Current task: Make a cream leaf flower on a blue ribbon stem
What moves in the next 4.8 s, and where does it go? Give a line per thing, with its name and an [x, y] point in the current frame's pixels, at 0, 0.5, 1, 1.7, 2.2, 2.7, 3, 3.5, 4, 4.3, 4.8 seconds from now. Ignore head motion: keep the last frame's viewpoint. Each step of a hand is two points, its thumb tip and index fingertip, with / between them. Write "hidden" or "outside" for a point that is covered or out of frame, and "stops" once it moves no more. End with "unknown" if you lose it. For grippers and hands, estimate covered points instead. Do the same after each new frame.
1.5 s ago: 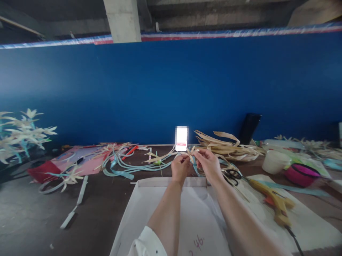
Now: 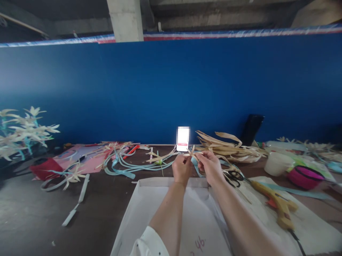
right hand: [196, 152]/[200, 155] [197, 152]/[201, 156] [196, 153]/[201, 156] [199, 150]/[199, 153] [202, 149]/[197, 153] [194, 154]/[194, 157] [193, 155]/[194, 159] [195, 155]/[196, 158] stops

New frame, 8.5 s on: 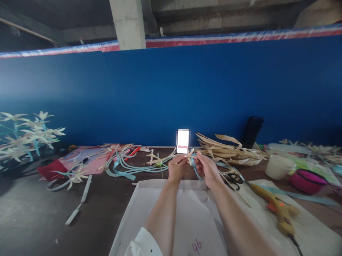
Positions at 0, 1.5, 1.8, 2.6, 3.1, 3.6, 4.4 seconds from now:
small cream leaf flower: [190, 156] [183, 153] [180, 153] [184, 155] [187, 155] [189, 155] [191, 157]
left hand: [188, 159]/[189, 157] [186, 156]/[186, 155] [183, 155]/[183, 154] [185, 156]/[186, 155] [189, 157]/[190, 157] [192, 159]/[192, 158] [191, 162]/[193, 160]
right hand: [197, 153]/[194, 158] [200, 152]/[200, 151] [206, 152]/[208, 152] [199, 154]/[198, 154] [192, 157]/[192, 155] [195, 157]/[193, 157] [195, 157]/[196, 159]

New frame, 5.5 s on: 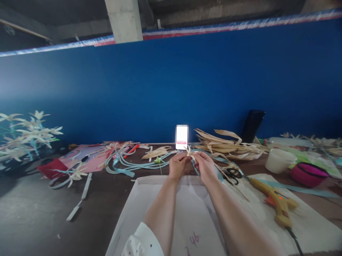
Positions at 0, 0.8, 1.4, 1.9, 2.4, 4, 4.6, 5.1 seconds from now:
small cream leaf flower: [189, 152] [192, 154] [191, 153] [191, 153] [189, 152] [189, 152] [190, 151] [197, 159]
black-handled scissors: [231, 174] [231, 174] [231, 174] [231, 174] [231, 174] [226, 160] [201, 156] [207, 157]
left hand: [190, 157]/[191, 156] [193, 159]/[193, 160] [192, 158]/[192, 158] [193, 160]/[194, 159] [189, 157]/[190, 157] [189, 156]/[190, 155] [190, 157]/[192, 156] [198, 162]/[198, 163]
right hand: [193, 152]/[194, 155] [194, 152]/[198, 158] [194, 152]/[196, 156] [193, 152]/[193, 153] [203, 147]/[204, 145] [230, 163]/[225, 156] [197, 154]/[200, 150] [202, 154]/[204, 152]

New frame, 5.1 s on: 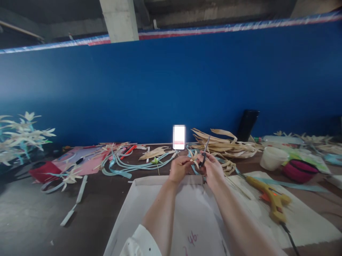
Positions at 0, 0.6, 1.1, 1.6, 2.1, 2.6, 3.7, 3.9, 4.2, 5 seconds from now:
small cream leaf flower: [194, 159] [191, 155] [191, 155] [191, 155] [189, 154] [185, 152] [188, 153] [186, 152] [177, 150] [176, 150]
black-handled scissors: [204, 156] [204, 156] [203, 156] [204, 159] [201, 159] [202, 157] [204, 158] [199, 160] [193, 167] [195, 171]
left hand: [195, 161]/[195, 162] [193, 159]/[193, 160] [191, 158]/[192, 157] [190, 160]/[193, 159] [187, 158]/[191, 156] [186, 156]/[188, 156] [189, 157]/[189, 157] [184, 155]/[185, 154] [176, 151]/[178, 150] [174, 152]/[174, 149]
right hand: [199, 154]/[201, 151] [199, 155]/[201, 152] [197, 157]/[200, 152] [198, 156]/[203, 153] [197, 157]/[199, 153] [194, 159]/[199, 154] [198, 156]/[199, 153] [195, 158]/[194, 158] [192, 165]/[189, 167] [190, 171]/[188, 168]

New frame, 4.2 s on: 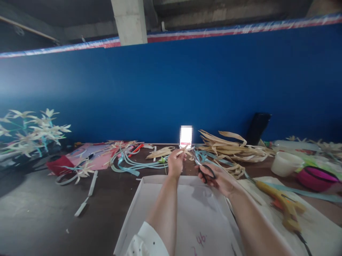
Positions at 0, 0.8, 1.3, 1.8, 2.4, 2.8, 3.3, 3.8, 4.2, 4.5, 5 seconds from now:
right hand: [201, 166]/[197, 168] [199, 172]/[197, 169] stops

